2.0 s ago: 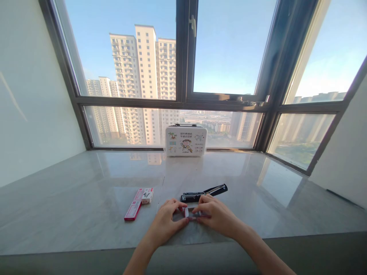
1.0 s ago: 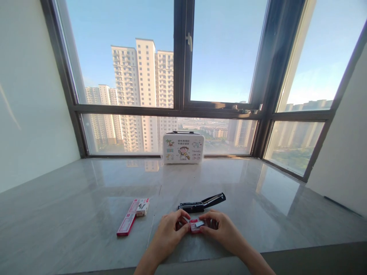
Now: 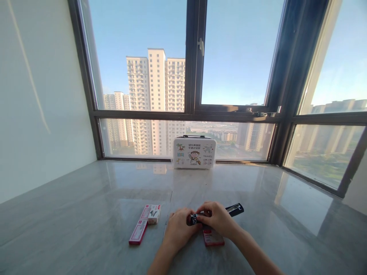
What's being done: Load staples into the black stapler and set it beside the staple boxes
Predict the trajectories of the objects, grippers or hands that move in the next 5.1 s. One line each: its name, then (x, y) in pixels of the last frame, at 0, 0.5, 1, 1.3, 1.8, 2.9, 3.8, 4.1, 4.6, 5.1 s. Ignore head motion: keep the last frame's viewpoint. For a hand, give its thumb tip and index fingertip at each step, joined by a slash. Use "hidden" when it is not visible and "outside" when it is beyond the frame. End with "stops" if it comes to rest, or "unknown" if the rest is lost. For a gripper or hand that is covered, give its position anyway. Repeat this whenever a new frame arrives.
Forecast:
black stapler: (212, 215) (209, 216) (207, 217) (200, 216) (227, 221) (208, 230) stops
pink staple box: (213, 238) (213, 238) (213, 238) (213, 238) (215, 241) (204, 251) stops
pink staple box: (138, 233) (138, 233) (138, 233) (138, 233) (138, 233) (138, 233) (199, 234) (203, 236) (204, 244) (204, 244)
pink staple box: (146, 212) (146, 212) (146, 212) (146, 212) (146, 212) (146, 212) (146, 212) (146, 212) (146, 214) (162, 241)
left hand: (200, 226)/(197, 218) (202, 225)/(197, 218) (200, 226)/(197, 218) (199, 225)/(196, 220) (206, 248)/(226, 237) (182, 230)/(184, 219) (197, 250)/(201, 226) (203, 256)/(205, 221) (143, 215)/(148, 206) (166, 253)/(164, 226)
right hand: (198, 217)/(197, 215) (205, 225)/(204, 220) (213, 203)/(214, 204) (201, 222)/(205, 215) (222, 212)/(227, 225) (210, 220)/(210, 213) (207, 224)/(206, 220) (207, 225)/(204, 222) (208, 224)/(208, 216) (206, 224)/(206, 219)

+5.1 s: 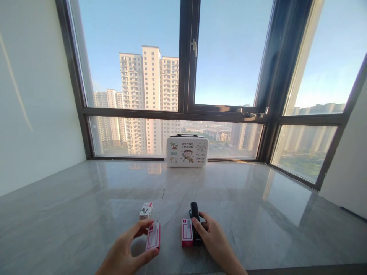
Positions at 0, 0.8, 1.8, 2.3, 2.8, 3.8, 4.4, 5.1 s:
black stapler: (196, 222) (199, 224) (201, 218) (241, 208) stops
pink staple box: (188, 244) (188, 244) (194, 240) (237, 222) stops
pink staple box: (187, 230) (187, 230) (194, 236) (237, 219) stops
pink staple box: (153, 236) (190, 227) (193, 224) (236, 212) stops
small white printed box: (146, 211) (146, 211) (190, 208) (227, 201) stops
left hand: (156, 246)/(155, 221) (175, 210)/(171, 203) (194, 205)/(189, 227) (232, 196)/(230, 214) (198, 198)/(198, 213) (188, 225)/(186, 210) (187, 228)/(185, 212) (187, 229)/(185, 212)
right hand: (195, 218)/(196, 214) (206, 215)/(204, 211) (193, 245)/(195, 224) (239, 227)/(236, 218) (261, 240)/(263, 232) (190, 229)/(193, 210) (191, 232)/(193, 213) (192, 233)/(193, 214)

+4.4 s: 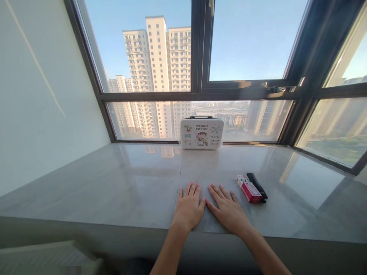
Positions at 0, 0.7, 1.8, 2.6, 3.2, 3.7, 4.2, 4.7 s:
black stapler: (257, 186) (257, 186) (257, 186) (245, 187) (214, 185) (216, 187) (217, 190) (227, 194)
pink staple box: (252, 199) (252, 199) (252, 199) (238, 198) (192, 195) (193, 192) (193, 192) (203, 196)
pink staple box: (252, 196) (252, 196) (252, 196) (238, 195) (192, 192) (181, 184) stops
pink staple box: (251, 189) (251, 189) (251, 189) (238, 188) (193, 186) (177, 179) (169, 195) (168, 198)
small white printed box: (242, 180) (242, 180) (242, 180) (233, 178) (199, 176) (204, 172) stops
left hand: (206, 198)/(203, 186) (206, 199)/(202, 186) (206, 198)/(203, 187) (205, 196)/(203, 186) (197, 191)/(193, 183) (180, 182)/(176, 179) (183, 198)/(180, 188) (207, 197)/(203, 189)
right hand: (209, 202)/(210, 187) (209, 203)/(209, 188) (209, 201)/(210, 187) (243, 184)/(244, 194) (213, 183)/(212, 190) (216, 185)/(214, 190) (215, 186)/(214, 190) (227, 191)/(225, 186)

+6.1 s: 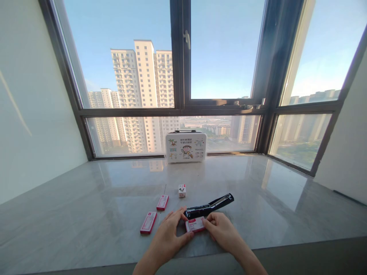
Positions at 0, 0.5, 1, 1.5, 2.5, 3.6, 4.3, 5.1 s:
black stapler: (208, 207) (208, 207) (208, 207) (208, 207) (202, 207) (193, 209) (205, 211) (146, 211)
pink staple box: (195, 225) (195, 225) (192, 226) (198, 226) (200, 224) (158, 221) hidden hidden
small white printed box: (182, 190) (182, 190) (182, 190) (182, 190) (182, 190) (182, 190) (183, 188) (141, 199)
left hand: (191, 235)/(189, 224) (190, 234)/(190, 221) (188, 234)/(188, 222) (185, 220)/(182, 221) (195, 218)/(197, 218) (162, 220)/(160, 206) (186, 200)/(185, 187) (137, 213)/(144, 201)
right hand: (203, 219)/(205, 228) (197, 212)/(197, 212) (189, 211)/(189, 213) (204, 215)/(205, 218) (203, 197)/(206, 198) (188, 209)/(195, 207) (201, 203)/(202, 212) (144, 206)/(143, 207)

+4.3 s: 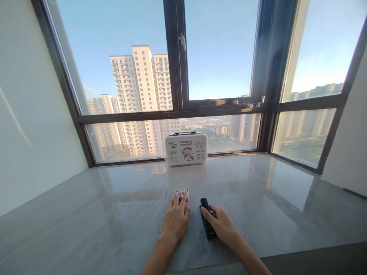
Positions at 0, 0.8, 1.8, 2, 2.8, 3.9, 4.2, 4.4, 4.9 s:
black stapler: (208, 218) (144, 220) (150, 220) stops
small white printed box: (183, 194) (141, 208) (144, 210) stops
left hand: (188, 205)/(186, 192) (137, 222)/(144, 208) (197, 220)/(196, 205) (197, 221)/(196, 206) (197, 220)/(196, 206) (194, 240)/(179, 231) (190, 239)/(178, 230) (195, 249)/(179, 231) (195, 266)/(177, 235)
right hand: (203, 209)/(204, 219) (144, 215)/(143, 215) (209, 219)/(210, 203) (209, 220)/(209, 203) unknown

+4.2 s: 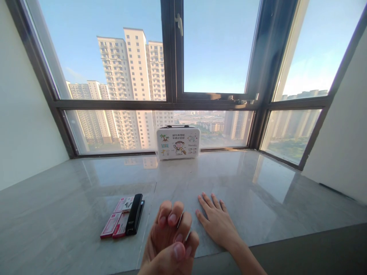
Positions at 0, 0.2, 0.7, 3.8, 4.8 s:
black stapler: (135, 214) (135, 214) (135, 214) (135, 214) (159, 202)
left hand: (174, 236)/(161, 226) (179, 247)/(162, 226) (178, 266)/(159, 232) (174, 232)/(178, 220) (160, 239)/(165, 241)

